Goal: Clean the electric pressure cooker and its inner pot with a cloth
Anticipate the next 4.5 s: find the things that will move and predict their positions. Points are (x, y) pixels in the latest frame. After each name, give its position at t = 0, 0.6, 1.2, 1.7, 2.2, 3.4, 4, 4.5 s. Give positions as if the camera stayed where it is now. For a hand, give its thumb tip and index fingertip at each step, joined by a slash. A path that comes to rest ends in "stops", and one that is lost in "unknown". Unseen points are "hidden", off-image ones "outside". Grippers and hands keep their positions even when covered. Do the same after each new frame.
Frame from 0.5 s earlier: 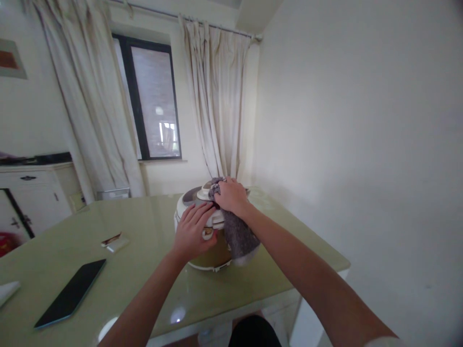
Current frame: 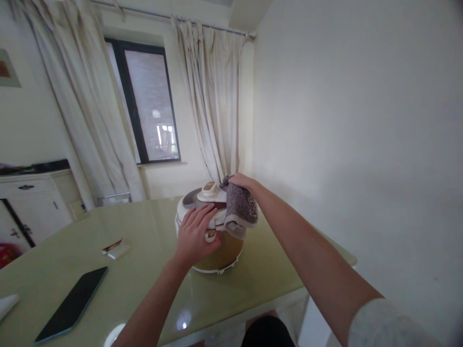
gray patterned cloth: (244, 236) (249, 249) (234, 212) (235, 230) (230, 245) (243, 222) (240, 262) (232, 226)
left hand: (215, 231)/(219, 210) (216, 230)/(219, 210) (216, 230)/(216, 207) (217, 230)/(211, 204) (217, 227)/(217, 212) (222, 226)/(224, 216) (210, 225)/(218, 217) (209, 230)/(208, 209)

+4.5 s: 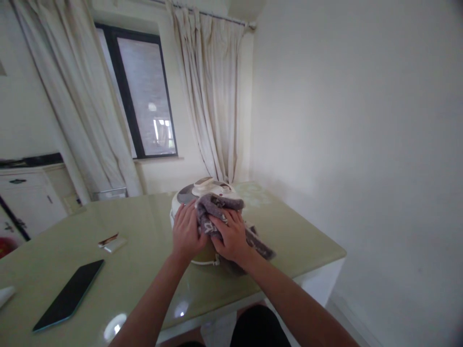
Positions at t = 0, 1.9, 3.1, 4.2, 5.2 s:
white and gold electric pressure cooker: (206, 222) (205, 222) (203, 230) stops
gray patterned cloth: (227, 222) (245, 207) (257, 172) (235, 207) (238, 215)
left hand: (205, 226)/(204, 205) (215, 222)/(209, 203) (169, 214)/(179, 196) (188, 200)/(197, 198) (187, 199)/(197, 198)
right hand: (211, 234)/(205, 217) (236, 181)/(232, 183) (251, 166)/(257, 154) (216, 186)/(216, 187) (219, 207)/(221, 202)

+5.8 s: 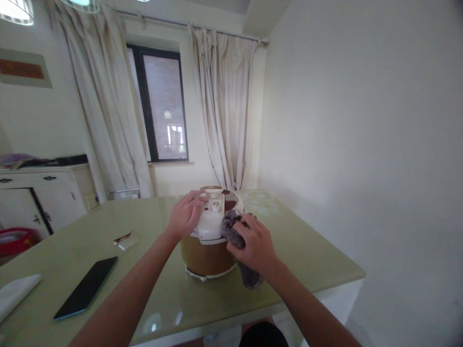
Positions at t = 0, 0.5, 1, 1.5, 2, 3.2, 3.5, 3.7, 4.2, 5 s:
gray patterned cloth: (240, 246) (222, 232) (227, 216) (237, 217) (220, 208) (243, 234) (247, 233) (249, 236) (249, 227) (244, 212)
left hand: (200, 202)/(209, 201) (190, 195)/(203, 192) (191, 192)/(198, 184) (193, 192)/(201, 188) unknown
right hand: (230, 238)/(234, 234) (210, 240)/(209, 221) (201, 196)/(205, 193) (210, 198)/(216, 196) (194, 230)/(195, 220) (242, 242)/(238, 241) (245, 237)/(241, 228) (246, 234)/(245, 224) (244, 206)/(244, 201) (226, 196)/(227, 192)

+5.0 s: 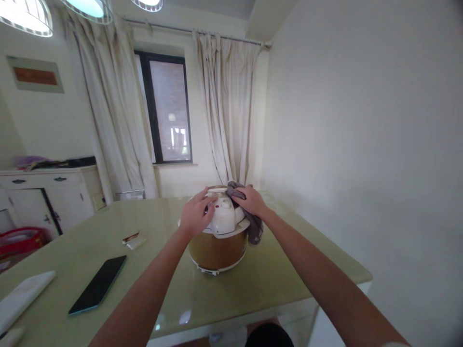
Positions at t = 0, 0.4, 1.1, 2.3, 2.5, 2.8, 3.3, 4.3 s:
gray patterned cloth: (250, 213) (251, 216) (252, 259) (247, 215) (248, 232) (245, 213) (249, 230) hidden
left hand: (212, 203)/(217, 199) (210, 204)/(216, 199) (210, 203)/(216, 198) (216, 187)/(220, 186) stops
right hand: (232, 197)/(232, 193) (232, 195)/(234, 194) (248, 225)/(246, 229) (233, 199)/(233, 196) (235, 218)/(234, 209) (233, 192)/(234, 194) (246, 204)/(246, 198) unknown

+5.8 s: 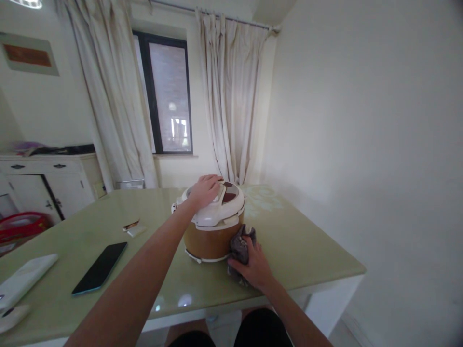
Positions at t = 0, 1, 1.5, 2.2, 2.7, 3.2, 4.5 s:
gray patterned cloth: (241, 251) (253, 216) (240, 221) (241, 213) (248, 212) hidden (228, 255)
right hand: (235, 258)/(239, 236) (254, 204)/(267, 195) (228, 203)/(227, 194) (237, 192)/(231, 184) (246, 187)/(242, 192) unknown

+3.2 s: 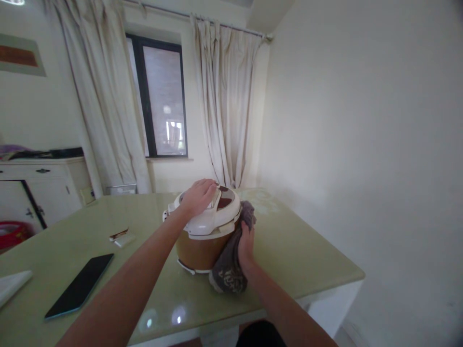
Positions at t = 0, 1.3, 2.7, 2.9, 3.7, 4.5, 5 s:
white and gold electric pressure cooker: (206, 228) (208, 227) (207, 225) (204, 227) (197, 227) (192, 226) (189, 227)
gray patterned cloth: hidden (224, 264) hidden (243, 222) (237, 234) (203, 262) (226, 229)
left hand: (213, 183)/(218, 186) (207, 179)/(217, 183) (235, 220)/(236, 202) (229, 224)/(232, 207) (194, 229)/(207, 210) (191, 190)/(193, 195) (197, 190)/(200, 185)

